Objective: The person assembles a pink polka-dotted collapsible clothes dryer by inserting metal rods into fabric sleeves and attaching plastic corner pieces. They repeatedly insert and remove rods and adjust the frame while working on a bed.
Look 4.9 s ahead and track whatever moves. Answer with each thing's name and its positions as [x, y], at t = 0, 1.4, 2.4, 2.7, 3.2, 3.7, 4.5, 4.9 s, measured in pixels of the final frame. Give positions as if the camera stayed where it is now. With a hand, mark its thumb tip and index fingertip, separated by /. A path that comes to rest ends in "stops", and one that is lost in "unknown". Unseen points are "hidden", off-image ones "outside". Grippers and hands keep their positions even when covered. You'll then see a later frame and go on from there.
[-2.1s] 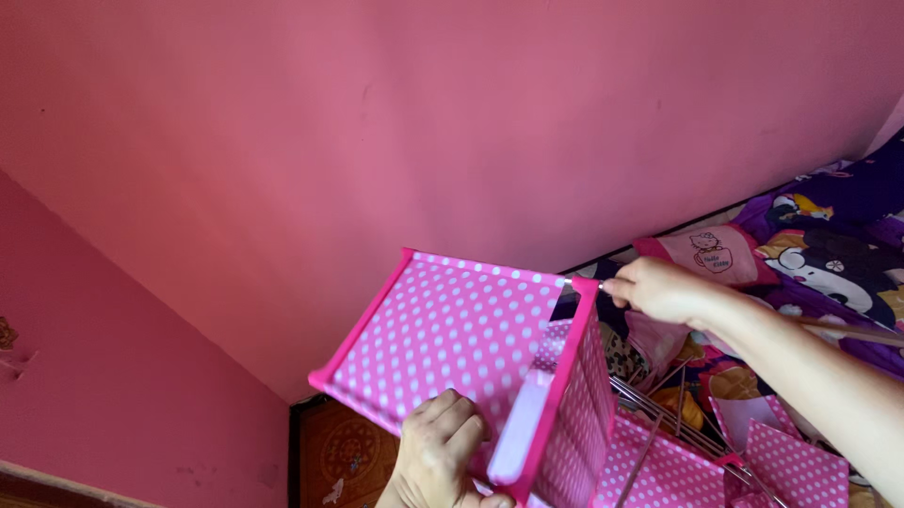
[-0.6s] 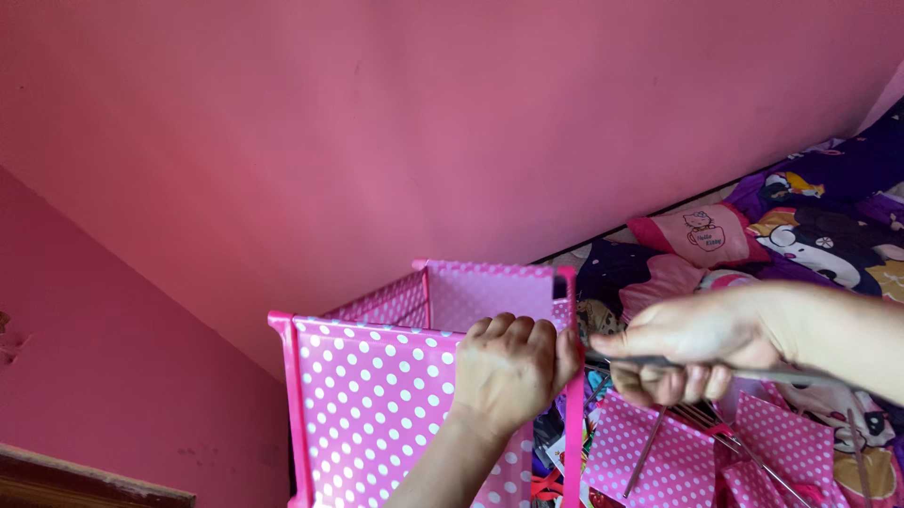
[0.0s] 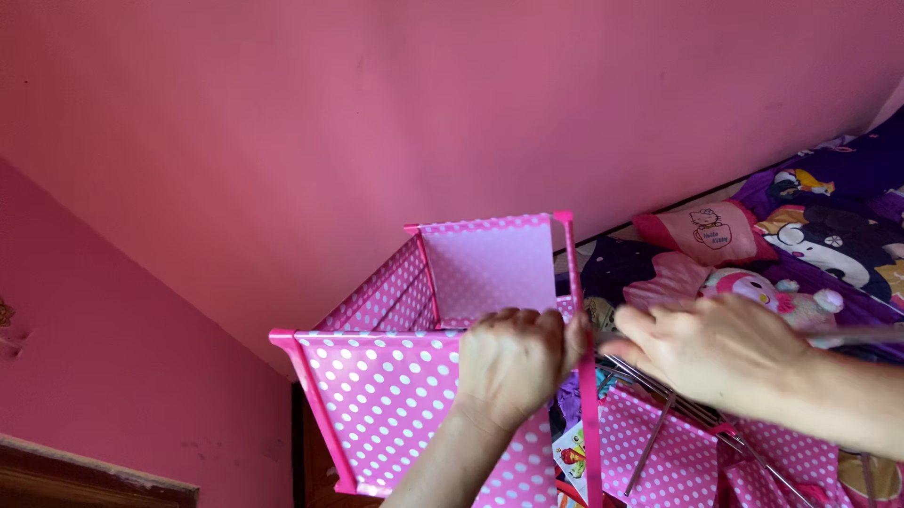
pink polka-dot fabric rack frame: [445, 367] [447, 405] [459, 402] [448, 398] [451, 383] [436, 420] [455, 424] [458, 419]
metal rod: [770, 339] [790, 318] [814, 363] [785, 383] [790, 331] [775, 328] [796, 344] [798, 383]
left hand: [582, 315]/[545, 347] [561, 316]/[532, 352] [581, 338]/[549, 367] [581, 340]/[550, 368] [577, 307]/[535, 344] [561, 307]/[524, 346] [590, 319]/[550, 359] [606, 332]/[561, 368]
right hand: [615, 354]/[647, 332] [584, 348]/[630, 336] [597, 352]/[632, 364] [590, 361]/[627, 389] [584, 347]/[625, 331] [579, 342]/[621, 335] [613, 367]/[654, 351] [621, 351]/[692, 385]

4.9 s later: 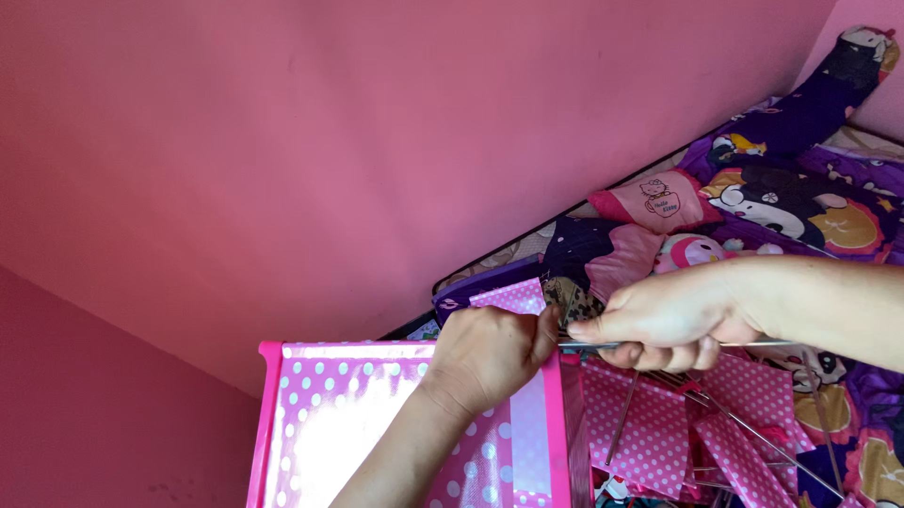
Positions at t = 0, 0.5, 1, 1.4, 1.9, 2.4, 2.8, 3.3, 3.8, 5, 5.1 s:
pink polka-dot fabric rack frame: [421, 426] [428, 431] [434, 428] [436, 425] [444, 431] [449, 447] [432, 445] [453, 444] [468, 432] [461, 387] [496, 386]
metal rod: [734, 343] [756, 335] [767, 337] [779, 391] [781, 396] [731, 399] hidden hidden hidden hidden hidden
left hand: [557, 318]/[520, 359] [561, 318]/[525, 361] [574, 318]/[539, 356] [593, 329]/[553, 367] [580, 324]/[542, 365] [511, 312]/[485, 361] [536, 384]/[489, 380] [566, 436]/[511, 418] [623, 486]/[565, 459] [414, 261]/[403, 256] [429, 282]/[415, 276]
right hand: [574, 335]/[641, 358] [591, 361]/[629, 354] [605, 372]/[653, 359] [621, 358]/[675, 388] [628, 361]/[680, 387] [628, 354]/[622, 341] [612, 400]/[605, 360] [601, 408]/[606, 379] [562, 348]/[576, 317] [530, 305]/[509, 269] [528, 291]/[506, 262]

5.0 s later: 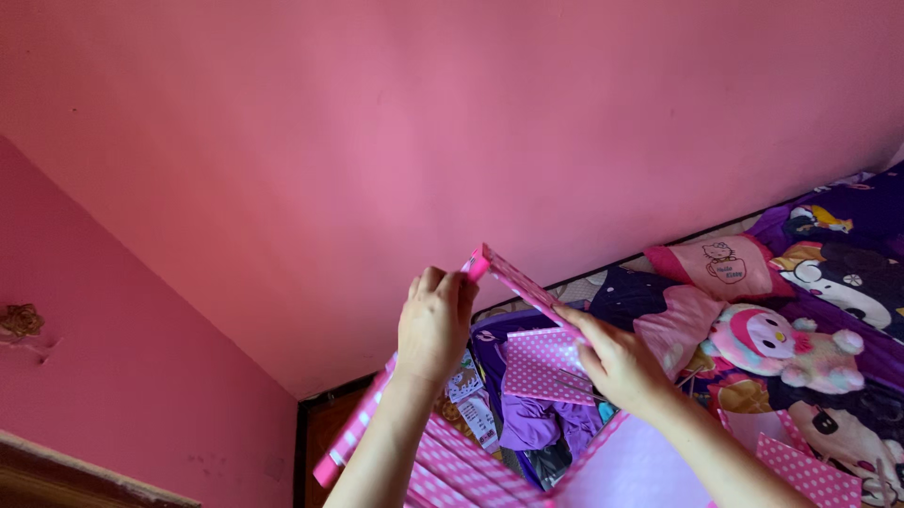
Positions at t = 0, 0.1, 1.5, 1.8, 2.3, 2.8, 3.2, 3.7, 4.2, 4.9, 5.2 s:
pink polka-dot fabric rack frame: [501, 416] [538, 423] [528, 384] [520, 411] [518, 414] [509, 418] [548, 417] [572, 396] [557, 402] [529, 426] [530, 419]
left hand: [475, 285]/[464, 278] [486, 308]/[474, 300] [555, 299]/[545, 263] [563, 315]/[553, 293] [569, 303]/[554, 285] [547, 296]/[534, 284] [539, 320]/[529, 296] [504, 323]/[498, 316] [533, 302]/[516, 299] [508, 340]/[499, 302] [510, 325]/[502, 298]
right hand: [582, 347]/[565, 307] [582, 333]/[565, 300] [604, 297]/[577, 291] [599, 325]/[578, 319] [596, 316]/[585, 339] [576, 310]/[560, 336] [601, 315]/[583, 319] [601, 292]/[624, 264] [476, 387]/[486, 377] [533, 342]/[533, 335] [538, 338]/[551, 338]

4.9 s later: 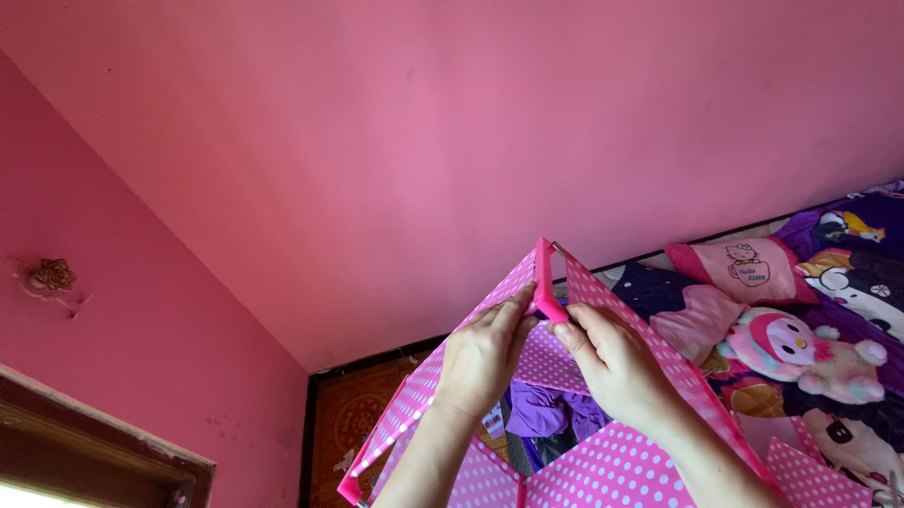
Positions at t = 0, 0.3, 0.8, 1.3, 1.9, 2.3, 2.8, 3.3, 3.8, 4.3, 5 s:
pink polka-dot fabric rack frame: [551, 409] [553, 402] [563, 395] [563, 389] [593, 363] [509, 381] [505, 406] [506, 398] [522, 392] [550, 377] [511, 395]
left hand: [535, 323]/[528, 284] [539, 308]/[531, 280] [542, 299]/[533, 273] [523, 340]/[514, 311] [473, 335]/[469, 331] [492, 309]/[491, 309] [491, 277]/[469, 300] [471, 364]/[466, 330] [486, 351]/[476, 323] [458, 384]/[442, 335] [492, 335]/[490, 321]
right hand: [560, 326]/[559, 320] [566, 323]/[578, 324] [575, 310]/[588, 300] [605, 274]/[604, 247] [698, 213]/[714, 179] [502, 390]/[497, 369] [522, 353]/[520, 353] [553, 330]/[561, 327] [566, 318]/[581, 340] [614, 279]/[606, 288] [494, 386]/[499, 367]

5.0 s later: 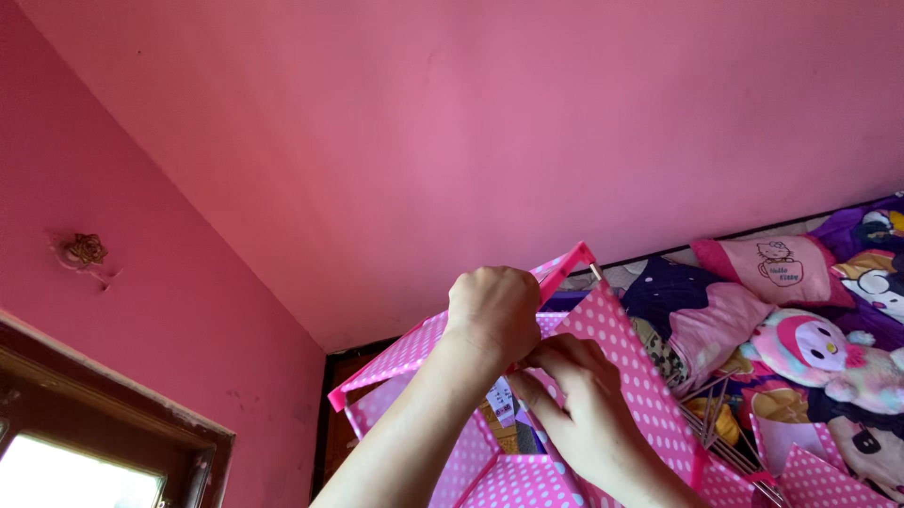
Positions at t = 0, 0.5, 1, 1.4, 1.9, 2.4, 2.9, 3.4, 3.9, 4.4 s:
pink polka-dot fabric rack frame: [530, 395] [562, 398] [557, 403] [559, 398] [554, 383] [555, 375] [560, 383] [568, 381] [609, 396] [601, 407]
left hand: [514, 332]/[512, 318] [514, 302]/[513, 315] [505, 334]/[502, 306] [501, 331]/[498, 302] [488, 325]/[490, 294] [488, 325]/[493, 290] [490, 335]/[484, 290] [489, 353]/[478, 302] [535, 389]/[520, 309] [519, 385]/[528, 356]
right hand: [514, 385]/[520, 366] [543, 361]/[545, 356] [554, 333]/[561, 325] [549, 331]/[561, 326] [550, 331]/[556, 324] [547, 333]/[559, 338] [548, 342]/[563, 353] [547, 357]/[569, 366] [562, 380]/[580, 377] [546, 370]/[562, 363]

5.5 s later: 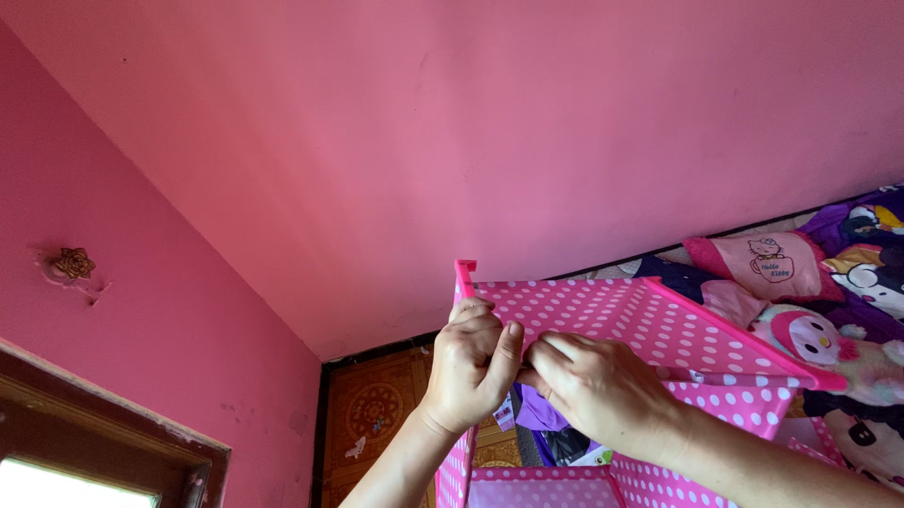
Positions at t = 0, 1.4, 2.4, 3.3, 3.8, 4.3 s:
pink polka-dot fabric rack frame: [607, 395] [599, 387] [598, 396] [616, 406] [624, 414] [592, 425]
left hand: [518, 324]/[506, 358] [492, 307]/[491, 344] [527, 350]/[520, 370] [550, 342]/[523, 389] [525, 308]/[515, 365] [492, 299]/[475, 344]
right hand: [529, 379]/[546, 367] [529, 379]/[546, 358] [533, 390]/[521, 416] [547, 398]/[534, 415] [537, 368]/[555, 385] [577, 362]/[590, 374]

